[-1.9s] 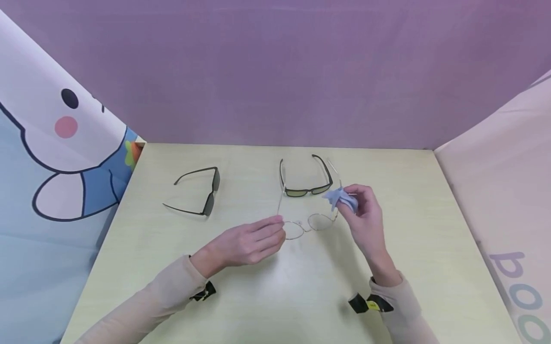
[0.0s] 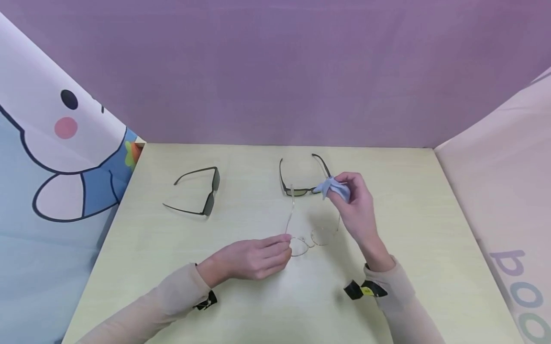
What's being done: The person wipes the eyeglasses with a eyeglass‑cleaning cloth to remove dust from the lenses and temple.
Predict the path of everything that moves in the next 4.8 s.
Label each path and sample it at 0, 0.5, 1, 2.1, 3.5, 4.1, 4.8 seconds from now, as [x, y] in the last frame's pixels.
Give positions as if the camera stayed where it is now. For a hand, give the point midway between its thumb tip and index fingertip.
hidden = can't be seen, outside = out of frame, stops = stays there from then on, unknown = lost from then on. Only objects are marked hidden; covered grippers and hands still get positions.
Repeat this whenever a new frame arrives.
thin wire-frame eyeglasses: [311, 238] [310, 237] [303, 229] [261, 198] stops
light blue cleaning cloth: [332, 188] [332, 192] [331, 198] [330, 225] stops
left hand: [283, 250] [282, 249] [275, 242] [250, 216] [236, 216] [203, 212] [200, 217]
right hand: [332, 186] [331, 190] [332, 198] [330, 223] [328, 226] stops

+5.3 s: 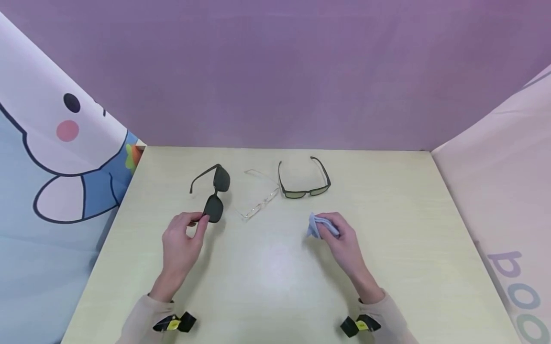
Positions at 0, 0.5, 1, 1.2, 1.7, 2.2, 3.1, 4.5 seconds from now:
black sunglasses: [215, 193] [251, 196] [286, 202] [289, 199] [290, 199] [290, 199] [290, 201] hidden
light blue cleaning cloth: [321, 226] [304, 224] [294, 216] [285, 229] [286, 231] [283, 232] [297, 215] [295, 228]
left hand: [204, 217] [233, 226] [268, 230] stops
right hand: [315, 222] [297, 220] [285, 212] [279, 221] [282, 221] [279, 222] [288, 210] [288, 223]

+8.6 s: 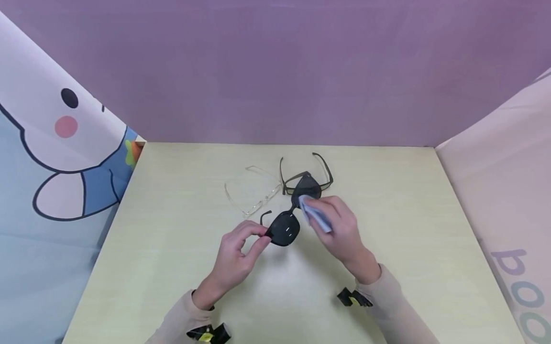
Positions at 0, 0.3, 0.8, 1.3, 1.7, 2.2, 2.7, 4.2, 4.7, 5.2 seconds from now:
black sunglasses: [293, 208] [293, 209] [292, 209] [293, 206] [298, 203] [300, 201] [306, 202] [311, 205] stops
light blue cleaning cloth: [314, 214] [327, 200] [326, 200] [319, 217] [324, 212] [306, 209] [292, 214] [293, 208] [294, 207] [298, 207]
left hand: [270, 238] [270, 239] [270, 238] [270, 236] [275, 231] [276, 226] [278, 223] [282, 229] stops
right hand: [308, 204] [318, 192] [317, 194] [310, 210] [315, 205] [297, 206] [281, 212] [289, 208] stops

